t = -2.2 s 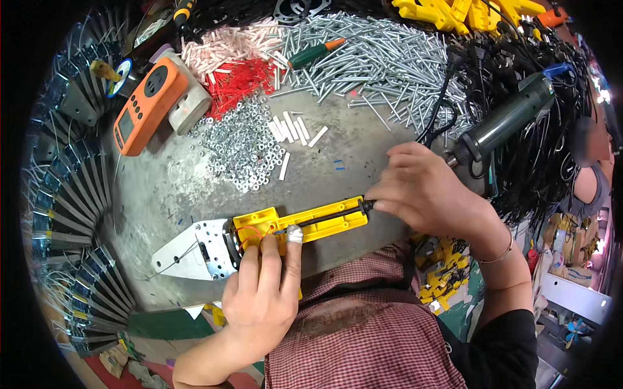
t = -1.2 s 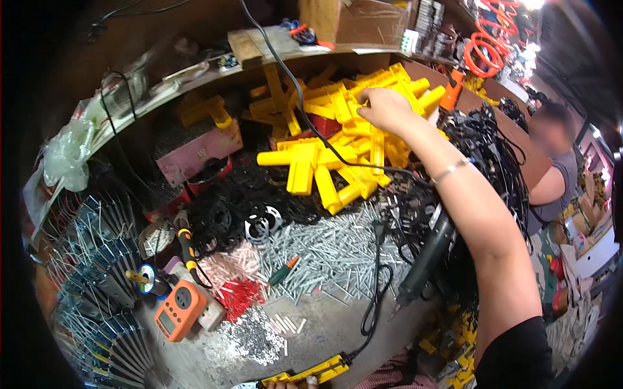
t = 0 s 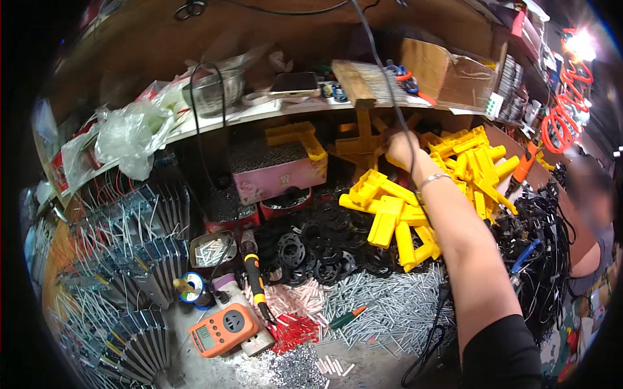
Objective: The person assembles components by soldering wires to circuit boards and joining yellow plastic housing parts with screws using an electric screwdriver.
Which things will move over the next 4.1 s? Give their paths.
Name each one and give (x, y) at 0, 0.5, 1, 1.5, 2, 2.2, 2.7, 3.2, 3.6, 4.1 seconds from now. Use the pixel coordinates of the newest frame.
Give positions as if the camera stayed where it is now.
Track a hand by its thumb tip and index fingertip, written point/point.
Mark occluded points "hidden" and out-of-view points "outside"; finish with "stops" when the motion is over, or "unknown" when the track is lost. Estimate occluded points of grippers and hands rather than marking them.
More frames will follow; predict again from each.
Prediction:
yellow plastic housing half: (368, 189) (367, 187) (332, 290) stops
yellow plastic housing cover: hidden hidden hidden (491, 103) (433, 388) outside outside outside outside outside
right hand: (388, 146)/(387, 132) (404, 204)/(380, 186) (388, 158)/(379, 149) (489, 122)/(493, 120) outside/(394, 383) outside outside outside outside outside

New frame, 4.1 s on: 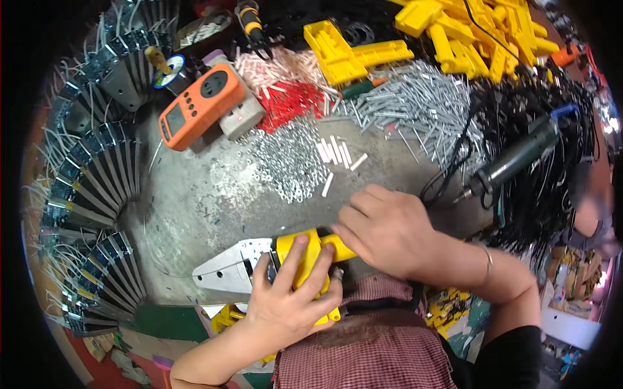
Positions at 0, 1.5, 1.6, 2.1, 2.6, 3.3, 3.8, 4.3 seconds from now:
pipe welder body with metal plate and yellow housing: (270, 257) (285, 253) (282, 256) (305, 249) (305, 250) (286, 252) (276, 249) (277, 253)
yellow plastic housing cover: (310, 261) (328, 251) (312, 253) (353, 242) (354, 241) (331, 246) (318, 246) (317, 252)
handful of short silver screws: hidden hidden hidden hidden hidden outside (367, 139) (382, 148)
left hand: (332, 309)/(329, 285) (325, 281)/(336, 267) (332, 293)/(344, 273) (336, 283)/(352, 268) (335, 280)/(351, 262) (339, 290)/(347, 270) (331, 311)/(342, 271) (309, 244)/(332, 215)
right hand: (345, 231)/(356, 227) outside (372, 288)/(323, 240) outside outside outside/(335, 0) (362, 146)/(365, 132) (379, 124)/(378, 115)

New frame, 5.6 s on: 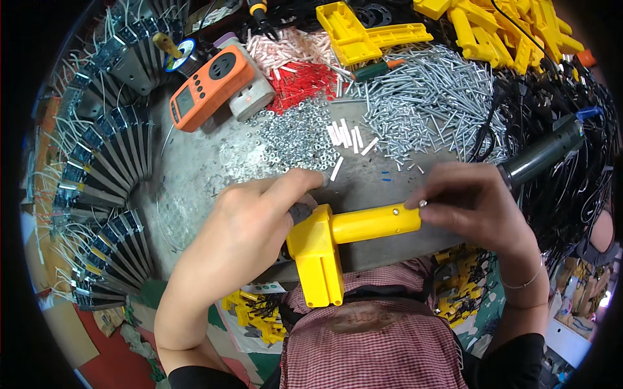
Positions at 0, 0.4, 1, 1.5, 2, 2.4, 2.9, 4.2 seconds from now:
pipe welder body with metal plate and yellow housing: (286, 248) (286, 248) (286, 248) (286, 248) (274, 234) (283, 229) (281, 231) (293, 295)
yellow plastic housing cover: (319, 241) (319, 241) (319, 241) (319, 241) (315, 236) (324, 232) (321, 236) (338, 302)
left hand: (282, 219)/(313, 184) (353, 313)/(376, 306) (300, 322)/(296, 298) (305, 315)/(320, 291) (312, 309)/(317, 284) (333, 298)/(351, 264) (333, 287)/(347, 268) (360, 283)/(317, 174)
right hand: (423, 215)/(418, 203) (376, 323)/(373, 318) (374, 313)/(366, 303) (360, 314)/(361, 306) (380, 253)/(390, 245) (432, 167)/(438, 165) (400, 239)/(408, 226) (375, 267)/(365, 255)

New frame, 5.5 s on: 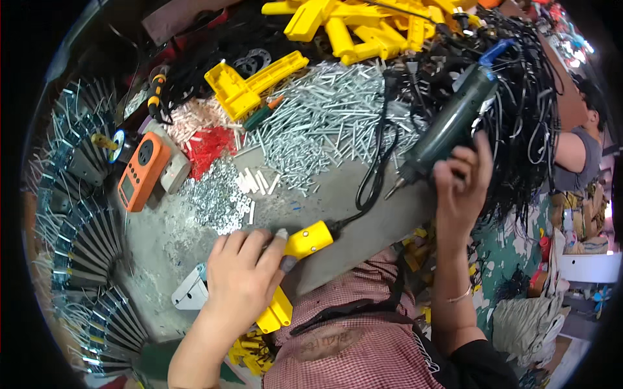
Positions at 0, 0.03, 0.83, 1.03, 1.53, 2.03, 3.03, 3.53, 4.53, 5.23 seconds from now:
pipe welder body with metal plate and yellow housing: (202, 284) (206, 276) (226, 276) (233, 274) (238, 273) (243, 273) (245, 259) (237, 254) (251, 251) (265, 258)
yellow plastic housing cover: (277, 282) (282, 275) (262, 262) (267, 258) (270, 259) (271, 259) (271, 239) (267, 238) (278, 230) (294, 234)
dark green electric screwdriver: (450, 124) (450, 124) (395, 174) (346, 212) (304, 207) (277, 274) (186, 260) (235, 378) (279, 373) (282, 373)
left hand: (272, 260)/(284, 238) (272, 259)/(283, 238) (295, 262)/(295, 229) (302, 260)/(298, 234) (302, 257)/(301, 234) (303, 258)/(301, 241) (294, 290)/(293, 267) (284, 280)/(285, 259) (295, 282)/(293, 259) (317, 287)/(310, 266)
right hand: (428, 173)/(463, 146) (442, 158)/(485, 132) (458, 177)/(396, 67) (452, 197)/(363, 128) (384, 200)/(330, 135) (338, 320)/(326, 248) (122, 291)/(137, 182) outside outside outside

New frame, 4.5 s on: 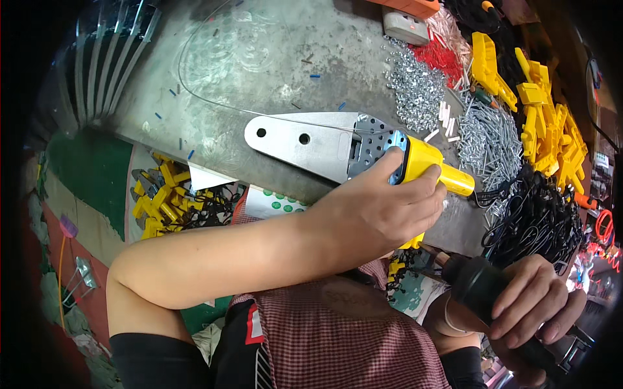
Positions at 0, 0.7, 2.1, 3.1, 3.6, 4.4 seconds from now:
pipe welder body with metal plate and yellow housing: (389, 156) (375, 171) (365, 199) (350, 194) (357, 195) (361, 189)
yellow plastic housing cover: (425, 167) (413, 179) (396, 211) (385, 208) (390, 207) (392, 206)
dark green electric screwdriver: (511, 309) (516, 307) (495, 216) (484, 247) stops
left hand: (410, 222)/(431, 203) (406, 239)/(424, 219) (359, 222)/(389, 164) (332, 213)/(374, 162) (346, 214)/(380, 162) (355, 77)/(363, 71)
right hand: (517, 387)/(551, 325) (524, 368)/(552, 327) (535, 227)/(530, 204) (524, 257)/(520, 236) (527, 259)/(525, 236) (519, 252)/(514, 225)

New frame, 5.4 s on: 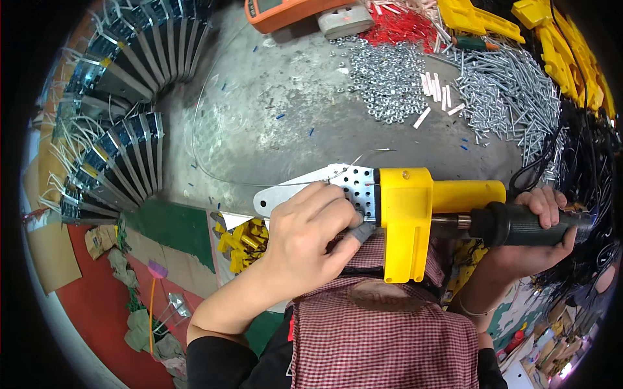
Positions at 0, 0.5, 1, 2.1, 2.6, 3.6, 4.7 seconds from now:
pipe welder body with metal plate and yellow housing: (370, 197) (360, 198) (360, 199) (359, 202) (370, 201) (370, 210) (343, 198)
yellow plastic housing cover: (410, 209) (403, 209) (404, 212) (399, 209) (406, 212) (408, 215) (394, 205)
dark green electric screwdriver: (529, 225) (525, 225) (525, 228) (539, 189) (540, 187) (541, 199) (573, 191)
left hand: (349, 233)/(344, 225) (341, 231)/(351, 222) (346, 231)/(350, 221) (314, 87)/(317, 79) (351, 211)/(346, 190) (341, 212)/(362, 185) (322, 232)/(338, 177)
right hand: (574, 231)/(564, 201) (577, 229)/(566, 201) (580, 222)/(568, 201) (593, 187)/(578, 150) (591, 181)/(575, 153) (595, 183)/(578, 160) (567, 115)/(569, 111)

